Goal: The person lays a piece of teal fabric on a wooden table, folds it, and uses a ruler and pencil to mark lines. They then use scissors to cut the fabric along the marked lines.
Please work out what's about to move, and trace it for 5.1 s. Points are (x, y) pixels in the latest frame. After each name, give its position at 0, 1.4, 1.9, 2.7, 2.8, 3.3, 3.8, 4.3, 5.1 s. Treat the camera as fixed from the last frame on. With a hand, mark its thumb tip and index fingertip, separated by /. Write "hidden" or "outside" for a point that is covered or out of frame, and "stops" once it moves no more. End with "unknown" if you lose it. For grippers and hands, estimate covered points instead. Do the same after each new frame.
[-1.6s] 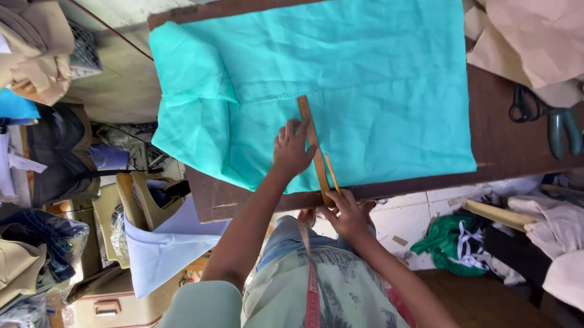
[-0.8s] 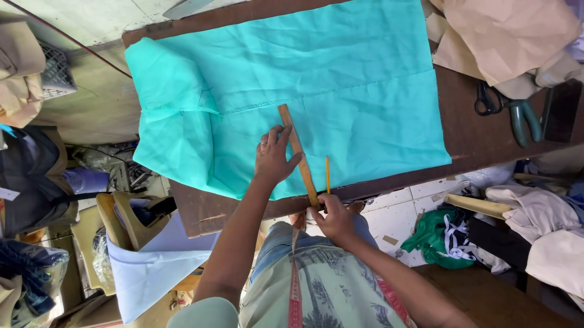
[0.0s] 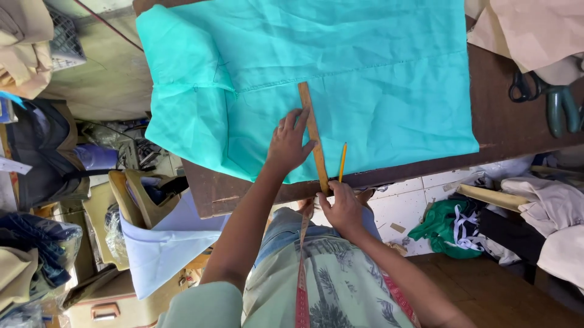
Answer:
wooden ruler: (315, 138) (496, 96) (496, 96) (496, 96) (496, 96) (494, 97) (472, 115) (471, 119) (518, 99)
yellow pencil: (342, 163) (503, 123) (499, 124) (504, 124) (504, 125) (540, 128) (494, 145) (498, 145) (514, 130)
left hand: (314, 143)/(308, 110) (259, 173)/(248, 193) (255, 182)/(260, 191) (314, 120)/(302, 107) (312, 116)/(300, 104) (392, 131)/(390, 107) (461, 146)/(464, 102) (463, 148)/(457, 103) (461, 148)/(457, 102)
right hand: (320, 193)/(330, 183) (466, 140)/(480, 136) (467, 142)/(476, 138) (472, 142)/(480, 138) (472, 142)/(480, 138) (497, 145)/(513, 136) (472, 164)/(478, 154) (456, 163)/(472, 159) (482, 148)/(493, 147)

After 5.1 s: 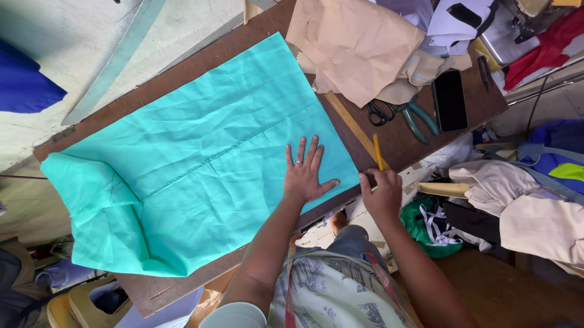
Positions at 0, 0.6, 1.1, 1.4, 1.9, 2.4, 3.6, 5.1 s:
wooden ruler: (358, 131) (358, 131) (354, 134) (360, 136) (218, 212) (210, 217) (218, 217) (334, 150)
yellow pencil: (378, 153) (372, 155) (406, 145) (392, 161) (251, 224) (248, 226) (251, 225) (368, 176)
left hand: (340, 183)/(322, 145) (339, 179)/(324, 146) (308, 177)/(300, 160) (210, 207)/(207, 199) (206, 208)/(193, 192) (218, 208)/(200, 191) (215, 208)/(199, 191) (324, 189)/(315, 170)
right hand: (360, 176)/(369, 172) (357, 177)/(364, 177) (376, 169)/(388, 162) (373, 186)/(377, 181) (247, 256)/(249, 239) (240, 260)/(245, 245) (245, 258)/(249, 247) (354, 201)/(359, 193)

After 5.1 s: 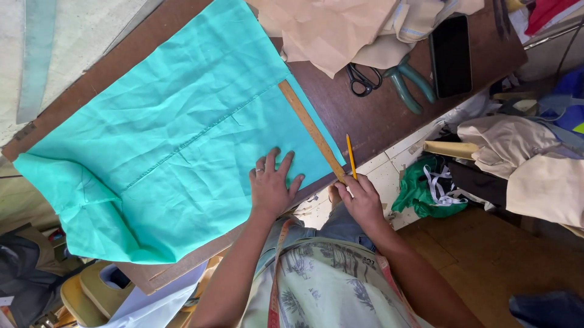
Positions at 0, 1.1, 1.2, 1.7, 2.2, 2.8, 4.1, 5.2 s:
wooden ruler: (313, 130) (314, 129) (315, 128) (338, 101) stops
yellow pencil: (351, 158) (352, 155) (353, 155) (437, 62) (450, 68) (319, 109) hidden (300, 82)
green-handled pliers: (407, 81) (407, 81) (407, 81) (407, 81) (414, 92) (299, 141) (302, 133) (302, 133)
black smartphone: (452, 56) (452, 56) (452, 56) (452, 56) (452, 56) (452, 56) (457, 46) (223, 178)
left hand: (301, 177)/(291, 154) (303, 177)/(292, 154) (303, 177)/(292, 154) (290, 172)/(290, 155) (287, 156)/(293, 157) (251, 153)/(251, 143) (198, 207)/(190, 197) (191, 213)/(185, 201)
right hand: (337, 185)/(341, 177) (337, 184)/(343, 176) (338, 184)/(344, 176) (385, 107)/(404, 93) (406, 112)/(426, 100) (297, 160)/(309, 146) (433, 66)/(476, 55) (305, 118)/(298, 99)

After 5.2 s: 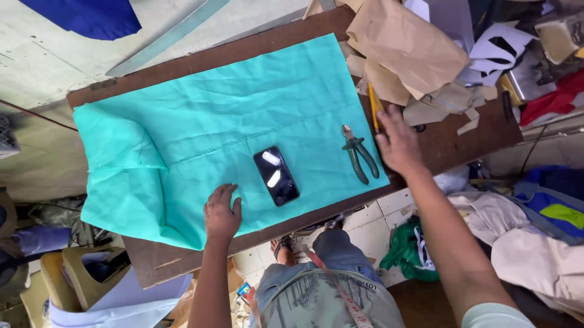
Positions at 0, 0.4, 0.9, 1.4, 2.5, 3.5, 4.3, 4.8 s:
black scissors: (419, 128) (409, 124) (418, 149) (282, 264) (272, 262) (265, 259) (257, 244) (250, 227)
left hand: (237, 199)/(236, 186) (274, 205)/(269, 198) (245, 232)/(240, 227) (241, 237)/(235, 230) stops
right hand: (380, 131)/(379, 115) (411, 127)/(417, 115) (415, 162)/(420, 162) (279, 283)/(291, 290) (265, 277)/(276, 289) (259, 278)/(270, 289) (253, 260)/(263, 274) (245, 242)/(255, 256)

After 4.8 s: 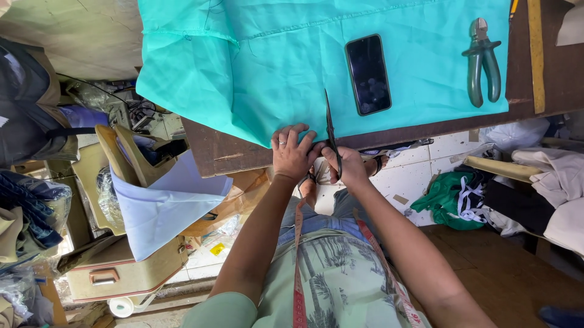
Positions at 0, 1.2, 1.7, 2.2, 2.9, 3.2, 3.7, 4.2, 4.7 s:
black scissors: (331, 133) (326, 83) (326, 72) (552, 21) outside outside (517, 0) outside (497, 0)
left hand: (322, 142)/(313, 134) (321, 138)/(313, 131) (323, 139)/(314, 131) (407, 93)/(394, 80) (519, 30)/(504, 4) stops
right hand: (322, 149)/(328, 166) (318, 96)/(324, 119) (318, 85)/(326, 109) (542, 50)/(572, 54) outside (576, 1)/outside (571, 29)/outside (535, 21)/outside (521, 24)/outside

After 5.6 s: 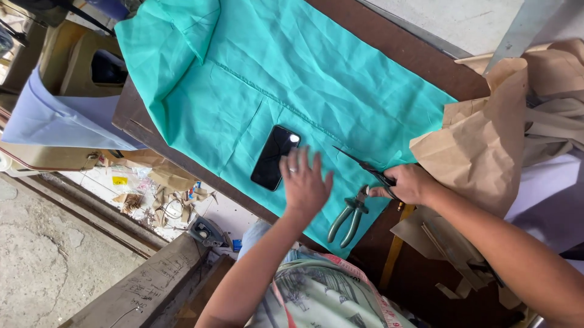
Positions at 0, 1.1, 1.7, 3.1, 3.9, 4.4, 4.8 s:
black scissors: (370, 169) (341, 150) (323, 137) (287, 114) (276, 273) (272, 238) (272, 240)
crumpled brown paper sheet: (479, 146) (472, 137) (463, 162) stops
left hand: (332, 174)/(321, 155) (319, 145)/(281, 113) (319, 147)/(280, 113) (317, 148)/(280, 117) (282, 207)/(314, 167) (278, 216)/(314, 169) (279, 218)/(315, 170)
right hand: (369, 192)/(397, 193) (338, 173)/(369, 171) (321, 157)/(349, 157) (303, 135)/(315, 137) (262, 285)/(264, 292) (254, 244)/(252, 259) (249, 246)/(249, 266)

